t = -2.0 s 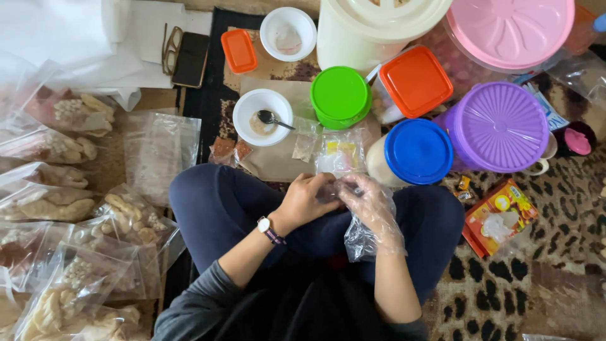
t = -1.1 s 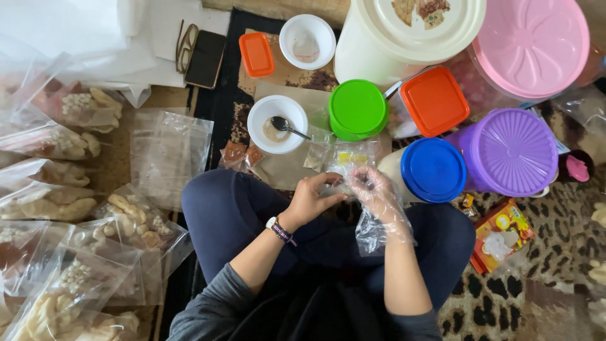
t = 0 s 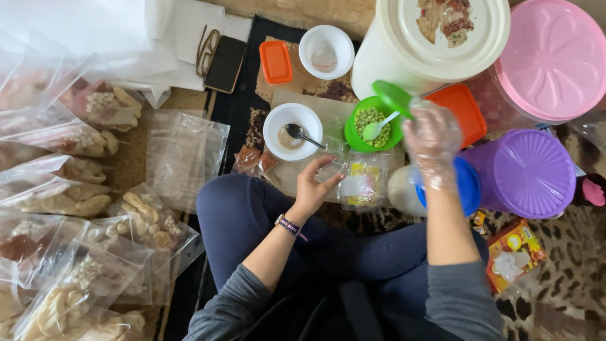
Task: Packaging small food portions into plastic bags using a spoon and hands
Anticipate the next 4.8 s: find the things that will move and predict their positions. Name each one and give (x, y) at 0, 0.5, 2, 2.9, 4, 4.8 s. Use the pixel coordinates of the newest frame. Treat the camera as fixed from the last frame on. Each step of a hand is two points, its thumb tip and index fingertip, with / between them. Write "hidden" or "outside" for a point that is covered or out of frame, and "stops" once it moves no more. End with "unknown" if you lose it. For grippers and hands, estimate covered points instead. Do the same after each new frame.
small clear plastic bag: (329, 171) (331, 168) (326, 163) (344, 137) (384, 124) (369, 120)
round green lid: (396, 99) (464, 120) stops
white plastic spoon: (381, 125) (381, 125) hidden (388, 128) (404, 120) (386, 128)
left hand: (344, 176)/(334, 158) (343, 174)/(335, 159) (339, 168)/(327, 151) (351, 145)/(347, 121) (383, 133)/(383, 112) (373, 129)/(368, 107)
right hand: (405, 119)/(410, 110) (462, 152)/(466, 137) (381, 138)/(383, 141) (399, 131)/(398, 130) (420, 112)/(422, 120) (405, 128)/(399, 131)

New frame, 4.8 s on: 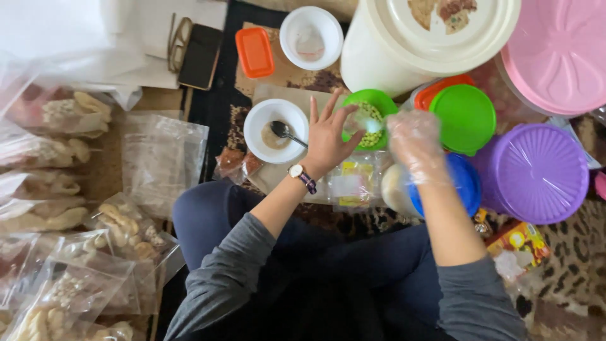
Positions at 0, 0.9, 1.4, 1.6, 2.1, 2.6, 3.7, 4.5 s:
small clear plastic bag: (358, 123) (353, 125) (375, 123) (377, 124) (361, 119) (347, 169) (345, 205) (341, 213)
white plastic spoon: (381, 126) (397, 121) (407, 120) (407, 119) (409, 120) (364, 129) stops
left hand: (363, 132)/(356, 109) (359, 136)/(352, 111) (381, 133)/(378, 108) (381, 135)/(377, 111) (370, 127)/(362, 103) (361, 178)/(347, 143) (336, 206)/(334, 199) (339, 204)/(336, 201)
right hand: (399, 129)/(393, 131) (411, 127)/(409, 122) (421, 121)/(424, 116) (423, 120)/(428, 118) (430, 126)/(430, 122) (354, 169)/(357, 160) (346, 220)/(351, 192) (349, 212)/(350, 203)

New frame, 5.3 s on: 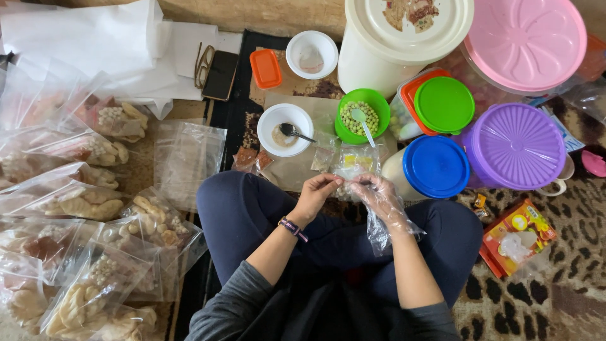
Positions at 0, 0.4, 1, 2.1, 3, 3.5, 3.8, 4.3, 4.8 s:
small clear plastic bag: (345, 189) (346, 189) (345, 190) (346, 192) (323, 167) (324, 160) (328, 165) stops
left hand: (343, 180)/(343, 179) (345, 182)/(345, 181) (345, 183)/(344, 181) (346, 185)/(345, 184) (317, 161)/(318, 163) (316, 163)/(315, 164) (326, 170)/(320, 154) (357, 204)/(357, 175) (362, 189)/(357, 156)
right hand: (350, 185)/(355, 181) (352, 183)/(355, 181) (349, 186)/(354, 184) (347, 186)/(349, 183) (382, 164)/(383, 161) (400, 164)/(394, 158) (400, 166)/(396, 158) (419, 170)/(412, 158) (423, 171)/(412, 157)

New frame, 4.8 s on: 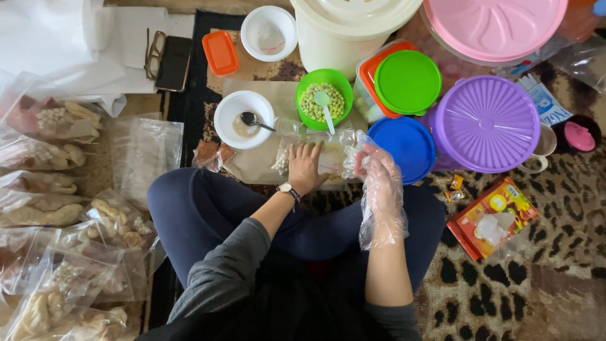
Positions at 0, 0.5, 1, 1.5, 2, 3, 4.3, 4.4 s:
round green lid: (407, 81) (407, 81) (410, 83) (404, 82) (413, 80) (331, 95) (323, 94) (323, 94)
small clear plastic bag: hidden hidden (290, 160) (290, 157) (289, 157) (277, 152) (312, 184) (312, 185)
left hand: (328, 177)/(321, 142) (318, 155)/(317, 144) (284, 158)/(277, 143) (278, 157)/(275, 146) (275, 155)/(272, 147) (265, 151)/(262, 143) (311, 217)/(316, 157) (314, 214)/(318, 158)
right hand: (374, 160)/(365, 144) (368, 160)/(362, 146) (393, 114)/(396, 102) (367, 107)/(397, 67) (380, 105)/(401, 83) (313, 123)/(321, 112) (310, 185)/(319, 177) (308, 187)/(318, 177)

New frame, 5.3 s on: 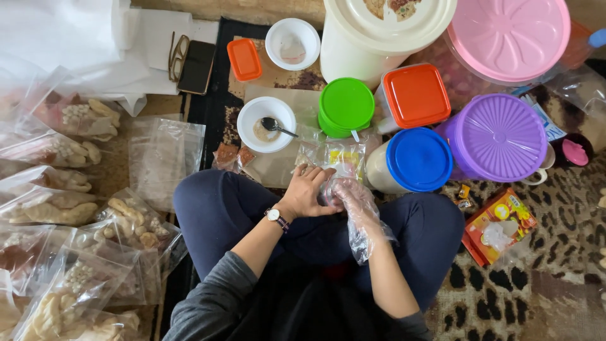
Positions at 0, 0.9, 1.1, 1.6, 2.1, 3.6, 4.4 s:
small clear plastic bag: (330, 192) (332, 195) (333, 195) (334, 195) (329, 188) (349, 180) (342, 170)
left hand: (339, 213)/(335, 172) (343, 218)/(338, 177) (344, 219)/(338, 178) (339, 211)/(335, 183) (322, 202)/(321, 178) (357, 196)/(355, 168) (346, 182)/(342, 158)
right hand: (333, 184)/(335, 184) (335, 187)/(338, 186) (334, 189)/(338, 184) (343, 185)/(346, 181) (343, 184)/(345, 183) (365, 173)/(367, 166) (477, 74)/(479, 68)

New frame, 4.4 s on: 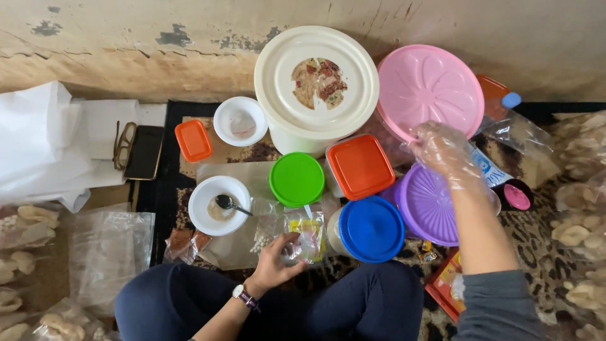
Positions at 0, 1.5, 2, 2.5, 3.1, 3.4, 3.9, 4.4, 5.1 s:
small clear plastic bag: (299, 249) (294, 236) (297, 237) (298, 239) (299, 237) (298, 239) (290, 252) (289, 266) (290, 276)
large round pink lid: (431, 95) (338, 86) stops
handful of golden fried snack pieces: hidden hidden hidden hidden (424, 122) (438, 102) (337, 229) (299, 264) (311, 273)
left hand: (304, 261)/(298, 237) (302, 246)/(293, 225) (304, 246)/(294, 226) (304, 249)/(295, 228) (306, 248)/(296, 228) (304, 250)/(295, 229) (303, 263)/(287, 233) (300, 277)/(281, 247) (301, 291)/(283, 256)
right hand: (412, 144)/(414, 136) (392, 147)/(399, 149) (391, 125)/(395, 110) (388, 137)/(382, 133) (407, 109)/(400, 103) (436, 93)/(436, 85) (339, 227)/(335, 215) (303, 254)/(299, 247) (299, 292)/(292, 261)

